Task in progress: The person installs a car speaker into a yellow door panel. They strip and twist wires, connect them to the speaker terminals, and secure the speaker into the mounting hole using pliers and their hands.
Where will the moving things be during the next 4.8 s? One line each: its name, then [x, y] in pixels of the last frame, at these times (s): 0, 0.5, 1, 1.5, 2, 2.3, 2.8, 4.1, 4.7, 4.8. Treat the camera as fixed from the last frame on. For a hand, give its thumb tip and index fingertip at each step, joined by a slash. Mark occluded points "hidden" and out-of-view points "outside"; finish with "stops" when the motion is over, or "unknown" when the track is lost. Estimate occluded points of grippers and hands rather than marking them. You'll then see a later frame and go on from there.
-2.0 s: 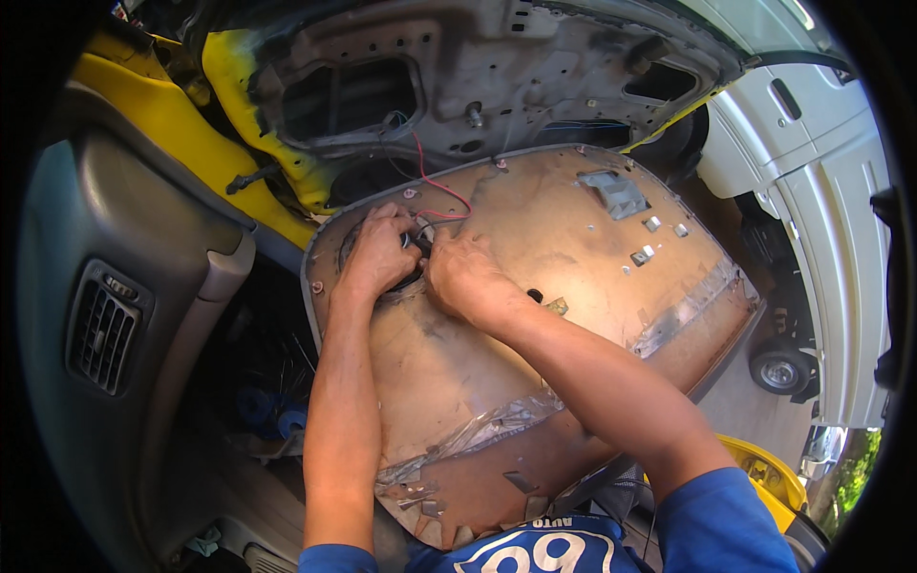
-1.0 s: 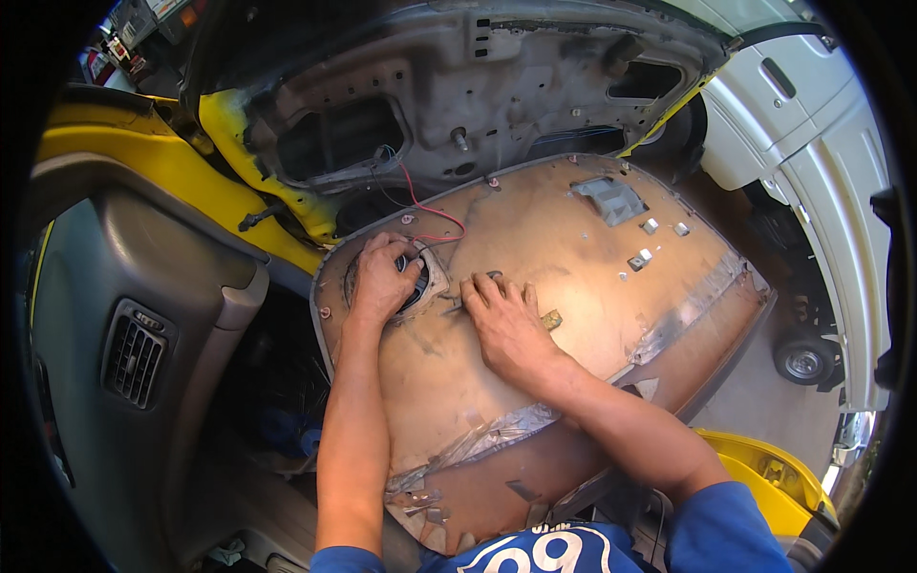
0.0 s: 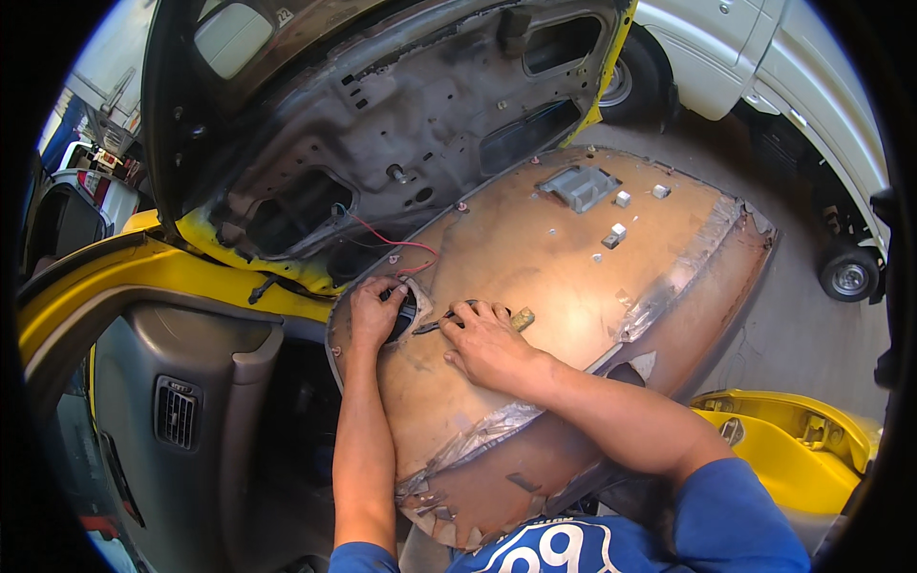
tan-backed door trim panel: [537, 332] [537, 332] [537, 332] [537, 332] [537, 332] [537, 332] [537, 332] [525, 338] [525, 346] [525, 346]
black-handled pliers: [441, 321] [437, 322] [435, 323] [437, 315] [439, 288] [453, 297] hidden [480, 479] stops
left hand: [403, 290]/[398, 285] [394, 288]/[391, 282] [392, 286]/[389, 282] [370, 284]/[371, 271] [401, 294]/[401, 281] [381, 290]/[380, 274] [462, 351]/[456, 326] outside stops
right hand: [451, 357]/[447, 326] [447, 355]/[444, 329] [447, 355]/[441, 329] [448, 348]/[450, 316] [463, 318]/[467, 305] [498, 310]/[488, 303] [506, 417]/[494, 409] [522, 464]/[521, 464] [516, 471]/[520, 468] [517, 470]/[520, 468]

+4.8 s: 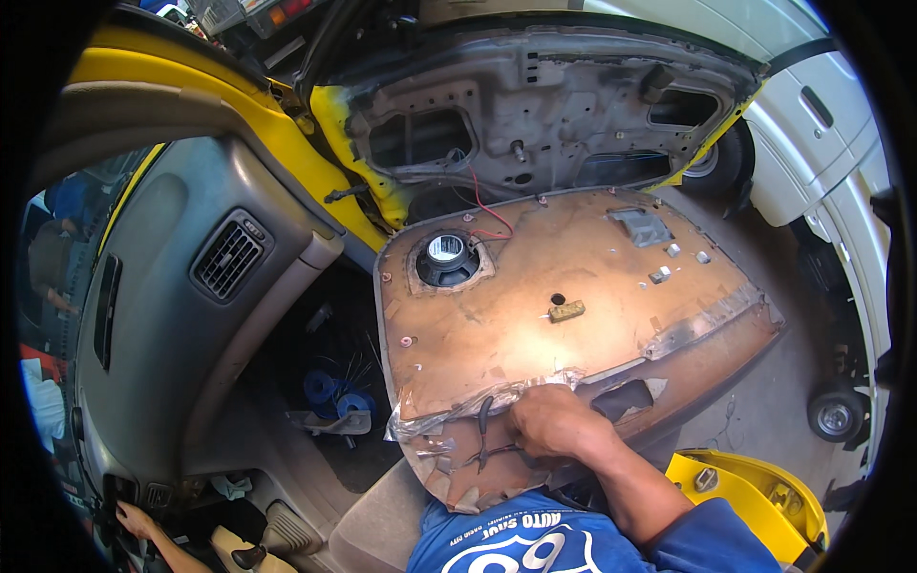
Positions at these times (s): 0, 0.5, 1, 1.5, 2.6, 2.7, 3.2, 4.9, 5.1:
tan-backed door trim panel: [556, 335] [558, 332] [555, 333] [559, 331] [547, 324] [547, 324] [549, 348] [583, 312] [588, 309]
black-handled pliers: [487, 435] [487, 433] [484, 432] [487, 434] [520, 430] [520, 430] [472, 445] hidden hidden
left hand: [112, 496]/[117, 504] [112, 494]/[125, 506] [111, 491]/[122, 503] [114, 496]/[122, 507] [405, 416]/[404, 408] [393, 400]/[397, 390] [403, 405]/[383, 367] [435, 427]/[448, 383] [438, 422]/[439, 387]
right hand: [524, 435]/[527, 435] [529, 435]/[526, 434] [527, 433]/[525, 433] [531, 436]/[528, 433] [549, 438]/[549, 426] [549, 437]/[548, 424] [515, 445]/[516, 443] [457, 548]/[485, 544] [462, 539]/[482, 539]

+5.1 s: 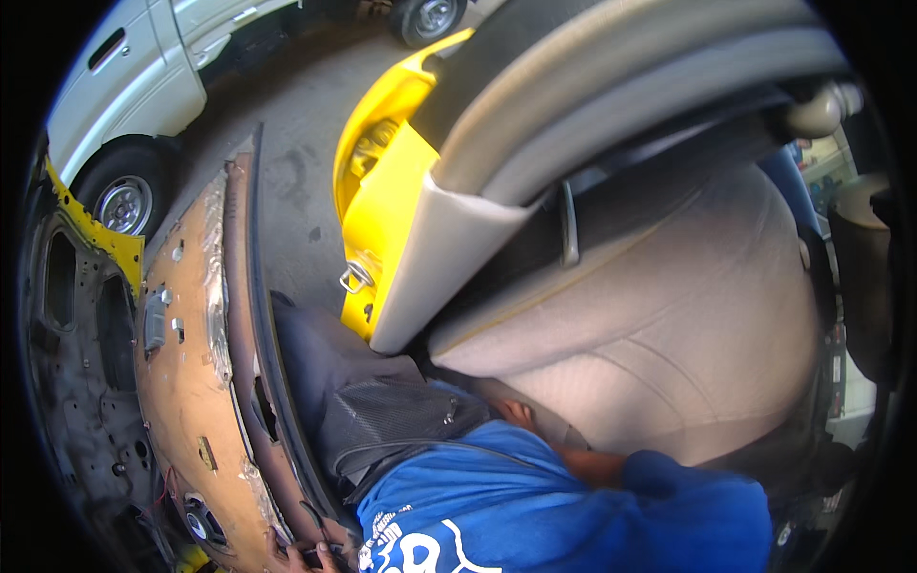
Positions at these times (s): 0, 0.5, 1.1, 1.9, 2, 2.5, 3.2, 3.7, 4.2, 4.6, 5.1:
tan-backed door trim panel: [212, 397] [238, 420] [244, 432] [225, 438] [233, 437] [235, 423] stops
black-handled pliers: hidden [326, 538] [327, 545] [322, 564] [335, 566] [319, 541] [306, 534] stops
roll of black electrical tape: hidden [572, 406] [276, 337] [267, 429] [287, 430] [274, 396] [185, 441] [181, 460] [187, 449] [178, 444] [189, 439]
left hand: [325, 543]/[299, 538] [336, 544]/[321, 546] [328, 539]/[328, 554] [324, 552]/[332, 565] [333, 553]/[339, 565] [300, 514]/[303, 528] [240, 489]/[238, 483] [180, 469]/[183, 458] [184, 462]/[205, 452] [182, 465]/[173, 461] [197, 456]/[188, 454]
right hand: [502, 443]/[500, 422] [571, 424]/[581, 405] [284, 359]/[271, 335] [302, 439]/[241, 430] [318, 451]/[260, 432] [284, 429]/[284, 402] [196, 448]/[180, 450] [178, 448]/[165, 446] [182, 443]/[173, 440] [178, 431]/[176, 428] [186, 429]/[185, 428]

